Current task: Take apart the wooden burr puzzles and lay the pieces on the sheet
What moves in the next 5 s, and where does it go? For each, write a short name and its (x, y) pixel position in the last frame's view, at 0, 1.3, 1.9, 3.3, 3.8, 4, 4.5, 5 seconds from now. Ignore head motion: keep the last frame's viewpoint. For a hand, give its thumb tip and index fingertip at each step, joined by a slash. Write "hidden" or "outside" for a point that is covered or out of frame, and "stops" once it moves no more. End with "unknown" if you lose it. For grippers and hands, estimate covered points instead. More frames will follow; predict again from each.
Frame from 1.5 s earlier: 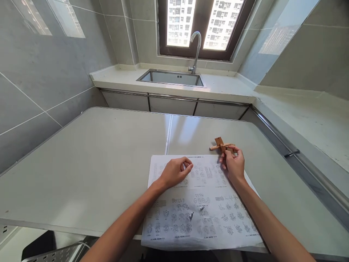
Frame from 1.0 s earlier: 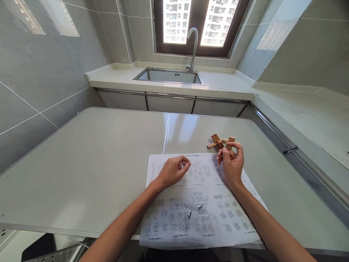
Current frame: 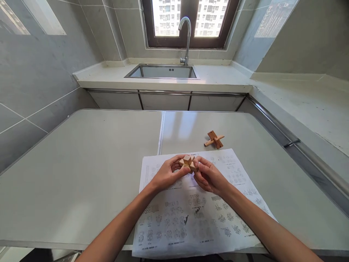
left hand: (191, 168)/(192, 158) (191, 177)/(188, 158) (194, 176)/(187, 151) (193, 190)/(197, 164) (192, 183)/(194, 158) (191, 184)/(194, 159) (188, 182)/(193, 157) (179, 155)/(171, 143)
right hand: (197, 163)/(197, 167) (189, 171)/(189, 179) (191, 168)/(183, 172) (194, 175)/(192, 186) (193, 169)/(190, 184) (194, 170)/(190, 186) (195, 171)/(195, 190) (195, 165)/(194, 183)

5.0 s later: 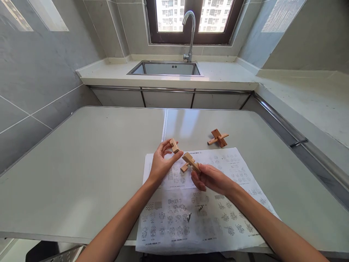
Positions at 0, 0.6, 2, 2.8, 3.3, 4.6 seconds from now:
light wooden burr puzzle: (191, 162) (203, 157) hidden hidden hidden (162, 150)
light notched wooden block: (174, 146) (175, 158) (176, 164) (168, 157) hidden (154, 156)
brown wooden cross puzzle: (218, 138) (218, 138) (218, 138) (218, 138) (218, 137) (189, 166)
left hand: (182, 152)/(174, 141) (179, 165)/(177, 151) (183, 163)/(180, 156) (174, 158)/(172, 150) (177, 157)/(177, 150) (194, 190)/(190, 152)
right hand: (199, 163)/(198, 181) (203, 161)/(212, 171) (194, 167)/(191, 168) (194, 158)/(193, 160) (222, 138)/(209, 148) (197, 165)/(207, 173)

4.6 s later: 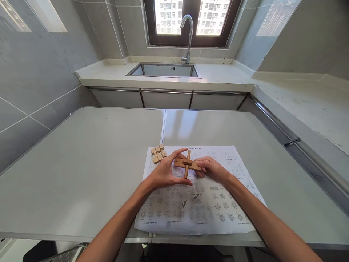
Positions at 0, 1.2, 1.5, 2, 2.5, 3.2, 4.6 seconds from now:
brown wooden cross puzzle: (188, 164) (187, 167) (187, 167) (184, 162) (179, 153) (182, 157) (179, 170)
brown notched wooden slat: hidden hidden hidden (197, 164) (191, 153) (191, 153) (192, 150)
left hand: (193, 187)/(188, 151) (190, 177)/(189, 154) (190, 176)/(189, 152) (187, 173)/(184, 151) (186, 163)/(180, 145) (177, 157)/(187, 151) (180, 160)/(179, 151)
right hand: (196, 164)/(205, 171) (193, 162)/(193, 167) (195, 164)/(194, 170) (203, 159)/(203, 164) (197, 150)/(199, 157) (194, 156)/(188, 153) (199, 152)/(198, 152)

